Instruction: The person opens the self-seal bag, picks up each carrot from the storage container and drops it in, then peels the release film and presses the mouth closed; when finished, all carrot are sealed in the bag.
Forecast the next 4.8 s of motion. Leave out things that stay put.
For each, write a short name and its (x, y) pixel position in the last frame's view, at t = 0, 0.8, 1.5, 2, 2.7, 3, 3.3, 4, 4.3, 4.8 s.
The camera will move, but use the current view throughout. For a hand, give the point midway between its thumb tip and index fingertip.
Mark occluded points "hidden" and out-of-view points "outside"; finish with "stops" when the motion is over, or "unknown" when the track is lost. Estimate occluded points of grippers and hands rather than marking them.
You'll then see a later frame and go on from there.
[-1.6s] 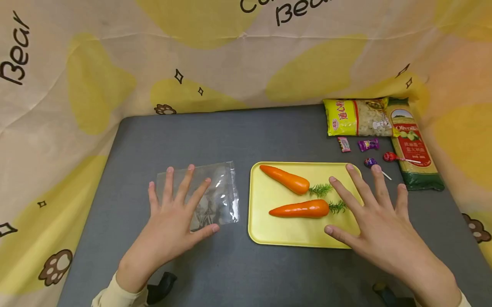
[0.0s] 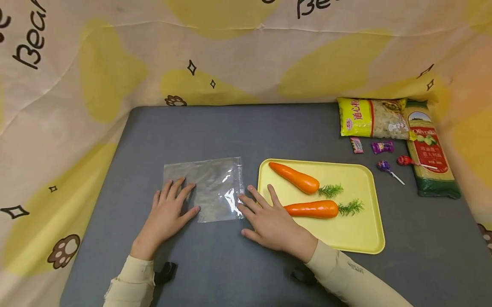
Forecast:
clear self-seal plastic bag: (206, 188) (209, 187) (213, 187) stops
orange toy carrot with green leaves: (315, 209) (315, 209) (307, 208) (310, 210) (270, 203) (247, 201) (239, 204) (205, 205) (199, 204) (200, 204)
right hand: (236, 219) (238, 221) (310, 218) (318, 221) (279, 211) (257, 209) (268, 210) (239, 205) (236, 205) (303, 184)

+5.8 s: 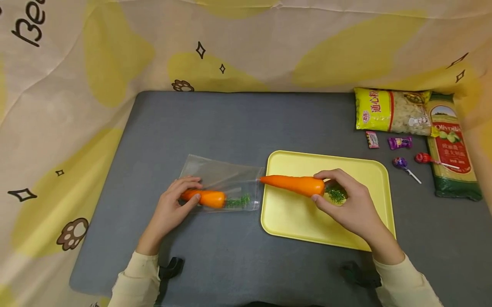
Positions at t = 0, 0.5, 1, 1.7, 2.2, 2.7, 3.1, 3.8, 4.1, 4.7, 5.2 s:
clear self-seal plastic bag: (224, 182) (224, 182) (219, 180) (219, 178) (220, 181) (221, 183) (221, 182) (224, 185) (226, 186) (271, 168) (282, 177)
orange toy carrot with green leaves: (207, 199) (206, 200) (208, 196) (207, 194) (208, 193) (210, 195) (210, 197) (209, 198) (211, 203) (277, 177) (294, 189)
orange toy carrot with green leaves: (299, 184) (301, 184) (267, 180) (259, 177) (243, 175) (233, 182) (212, 181) (211, 183) (211, 187) (252, 179) (270, 186)
left hand: (198, 193) (198, 194) (199, 192) (198, 191) (199, 192) (201, 193) (200, 192) (238, 156) (242, 163) (239, 158) (234, 165)
right hand: (310, 189) (317, 183) (275, 186) (270, 181) (259, 178) (269, 175) (248, 184) (277, 189) (293, 199) (289, 176) (310, 182)

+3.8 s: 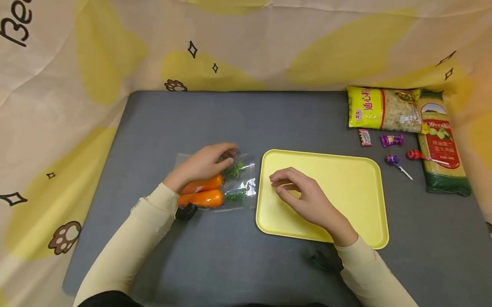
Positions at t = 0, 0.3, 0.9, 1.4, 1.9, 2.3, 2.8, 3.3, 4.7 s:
clear self-seal plastic bag: (218, 185) (221, 186) (264, 168) (275, 176) (297, 199) (304, 200) (305, 203) (300, 213) (297, 214)
orange toy carrot with green leaves: (204, 199) (205, 203) (270, 176) (286, 188) (311, 215) (322, 215) (320, 219) (310, 229) (311, 228)
orange toy carrot with green leaves: (205, 183) (205, 187) (245, 179) (262, 184) (290, 214) (299, 208) (299, 216) (291, 226) (292, 226)
left hand: (232, 156) (236, 163) (231, 158) (226, 165) (252, 174) (262, 172) (272, 174) (277, 177) (271, 170)
right hand: (271, 188) (287, 198) (283, 175) (302, 180) (330, 180) (340, 176) (346, 176) (323, 185) (322, 180)

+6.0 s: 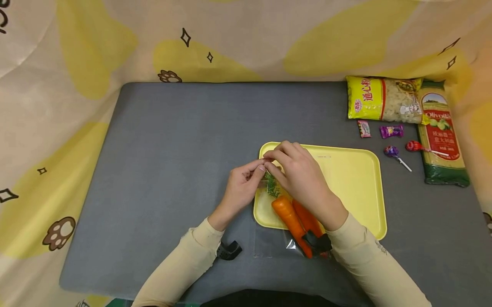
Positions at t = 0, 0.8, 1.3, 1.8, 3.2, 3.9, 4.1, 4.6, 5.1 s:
clear self-seal plastic bag: (288, 213) (290, 216) (287, 210) (276, 208) (276, 204) (281, 202) stops
orange toy carrot with green leaves: (308, 220) (310, 220) (307, 217) (296, 213) (293, 211) (297, 214) stops
orange toy carrot with green leaves: (290, 221) (293, 223) (287, 219) (279, 216) (275, 214) (278, 214) stops
thin clear release film strip: hidden (274, 165) (329, 151) hidden (346, 162) stops
left hand: (265, 164) (269, 171) (256, 167) (251, 164) (246, 163) (253, 165) stops
right hand: (262, 162) (279, 158) (353, 138) unknown

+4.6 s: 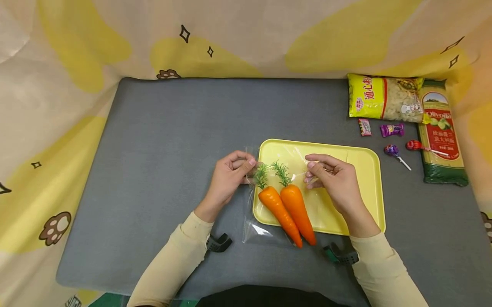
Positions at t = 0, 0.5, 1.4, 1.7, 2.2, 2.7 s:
clear self-seal plastic bag: (281, 200) (283, 200) (284, 200) (281, 198) (273, 204) (261, 200)
orange toy carrot with green leaves: (298, 211) (299, 211) (300, 207) (297, 207) (289, 214) (275, 211)
orange toy carrot with green leaves: (279, 212) (280, 211) (280, 208) (277, 208) (268, 215) (255, 211)
left hand: (251, 162) (250, 159) (252, 165) (248, 158) (253, 167) (234, 160)
right hand: (305, 162) (307, 160) (308, 165) (306, 159) (289, 170) (288, 168)

